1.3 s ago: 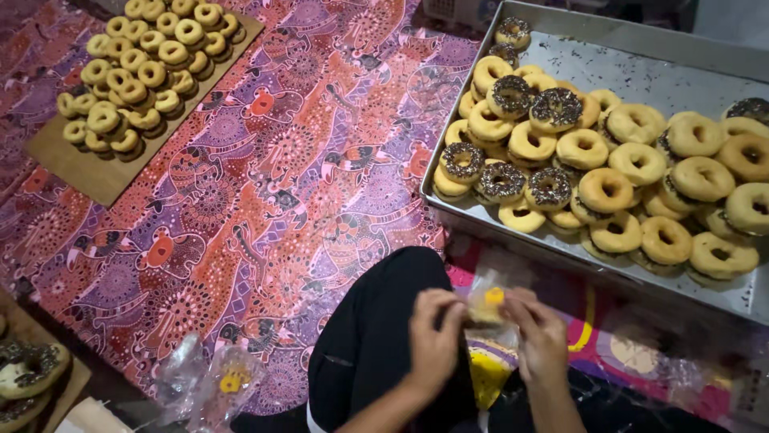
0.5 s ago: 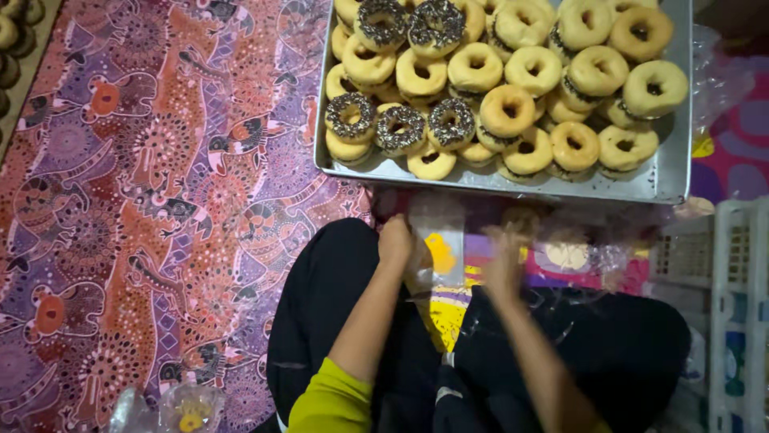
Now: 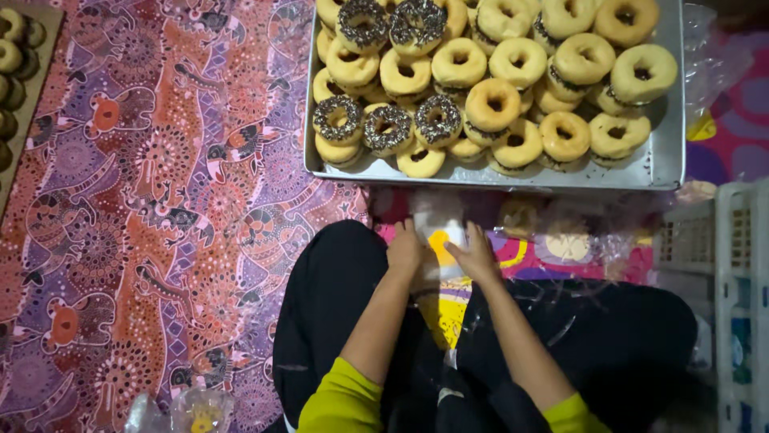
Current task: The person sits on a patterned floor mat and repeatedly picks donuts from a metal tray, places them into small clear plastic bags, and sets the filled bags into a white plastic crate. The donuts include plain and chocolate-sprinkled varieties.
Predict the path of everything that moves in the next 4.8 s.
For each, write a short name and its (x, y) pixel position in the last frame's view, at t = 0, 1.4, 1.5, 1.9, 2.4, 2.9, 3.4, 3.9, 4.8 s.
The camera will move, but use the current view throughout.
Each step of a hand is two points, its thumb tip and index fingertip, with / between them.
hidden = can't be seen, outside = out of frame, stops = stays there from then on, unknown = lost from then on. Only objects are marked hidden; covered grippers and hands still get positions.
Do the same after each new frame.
golden donut with chocolate sprinkles: (494, 106) (540, 146) (515, 237) (484, 294) (502, 301) (540, 387) (494, 381) (354, 291) (526, 217)
clear plastic bag with yellow logo: (440, 247) (421, 219) (430, 220) (476, 251) (499, 286) (533, 371) (486, 373) (354, 288) (526, 217)
left hand: (423, 249)/(409, 228) (404, 204)/(433, 195) (412, 199)/(443, 189) (482, 250)/(468, 213) (497, 298)/(469, 242) (509, 324)/(520, 320) (471, 358)/(506, 344) (347, 306)/(342, 303) (422, 261)/(415, 228)
right hand: (449, 249)/(474, 225) (538, 178)/(539, 163) (542, 234)/(525, 216) (515, 281)/(503, 247) (526, 279)/(521, 269) (545, 346)/(538, 323) (480, 377)/(474, 358) (401, 283)/(399, 282) (417, 233)/(418, 226)

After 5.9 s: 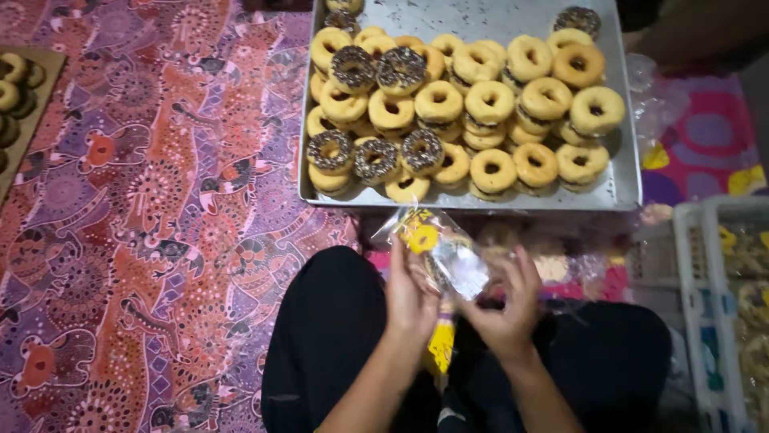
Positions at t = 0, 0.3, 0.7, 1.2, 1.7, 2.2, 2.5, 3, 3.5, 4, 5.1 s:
chocolate-sprinkled donut: (457, 265) (437, 248) (483, 330) (482, 398) (495, 378) (501, 389) (494, 375) (441, 352) (412, 299) (481, 260) hidden
clear plastic bag with yellow logo: (435, 249) (443, 250) (483, 321) (491, 379) (499, 369) (500, 384) (503, 369) (440, 349) (411, 299) (477, 261) hidden
left hand: (391, 235)/(420, 227) (444, 256)/(436, 246) (462, 294)/(460, 281) (486, 344)/(498, 338) (490, 361)/(499, 354) (493, 362)/(500, 356) (497, 390)/(511, 383) (410, 330)/(415, 331) (391, 311)/(387, 298) (469, 262)/(476, 254) (433, 329)/(422, 309)
right hand: (462, 295)/(523, 245) (479, 290)/(524, 243) (509, 291)/(507, 273) (583, 328)/(580, 309) (537, 363)/(535, 338) (525, 375)/(520, 349) (555, 350)/(550, 313) (457, 325)/(448, 317) (426, 301)/(428, 285) (508, 269)/(505, 262) outside

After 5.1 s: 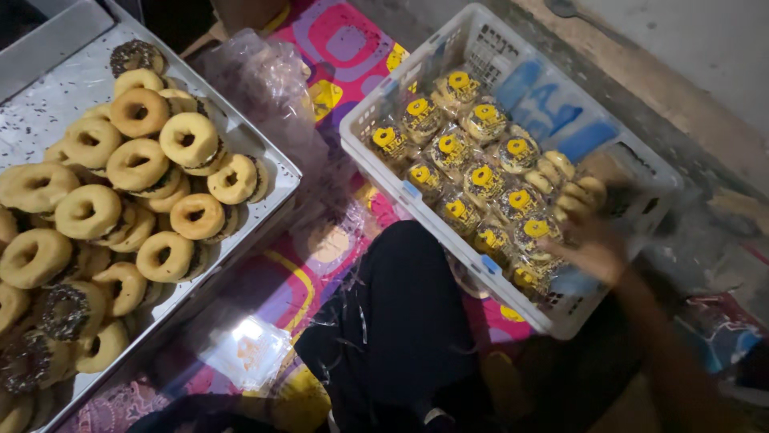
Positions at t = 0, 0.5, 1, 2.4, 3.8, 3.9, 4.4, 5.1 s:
chocolate-sprinkled donut: (69, 312) (69, 312) (69, 312) (69, 312) (69, 312) (57, 332) (192, 399) outside
clear plastic bag with yellow logo: hidden hidden hidden (249, 362) outside outside (172, 394) (258, 418)
right hand: (541, 248)/(550, 219) (546, 203)/(552, 180) (599, 196)/(606, 189) (249, 348)/(256, 332) (78, 384)/(57, 305) (54, 374)/(30, 290) outside/(174, 338) (227, 416)/(202, 413)

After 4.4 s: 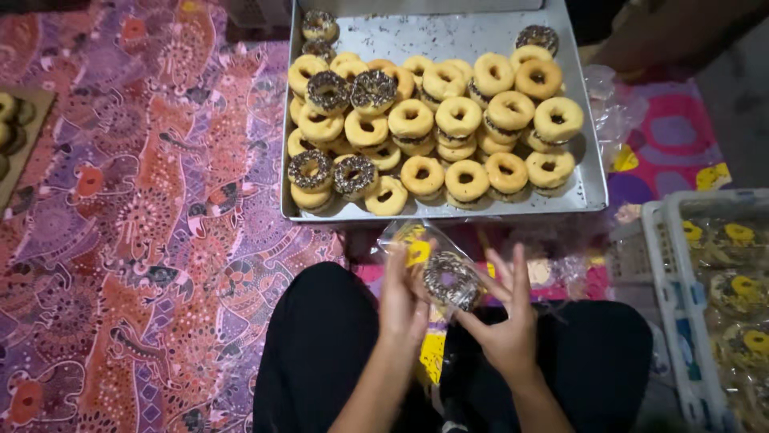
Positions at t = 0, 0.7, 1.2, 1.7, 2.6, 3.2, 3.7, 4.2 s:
chocolate-sprinkled donut: (451, 280) (484, 342) (410, 323) (352, 307) (480, 260) stops
chocolate-sprinkled donut: (354, 174) (354, 174) (354, 174) (354, 174) (354, 174) (354, 174) (428, 281) (428, 271)
clear plastic bag with yellow logo: (433, 265) (483, 334) (411, 320) (352, 307) (480, 260) stops
clear plastic bag with yellow logo: hidden hidden hidden hidden (414, 290) (324, 266) (392, 267) (431, 275)
left hand: (407, 251)/(418, 234) (468, 304)/(482, 302) (470, 390)/(480, 383) (339, 344)/(338, 342) (406, 292)/(398, 268) (302, 247)/(327, 238) (346, 258)/(363, 248) (437, 272)/(434, 262)
right hand: (446, 303)/(515, 237) (509, 315)/(500, 298) (475, 396)/(467, 366) (388, 328)/(385, 328) (402, 271)/(407, 266) (374, 241)/(392, 196) (430, 302)/(486, 237) (478, 308)/(507, 277)

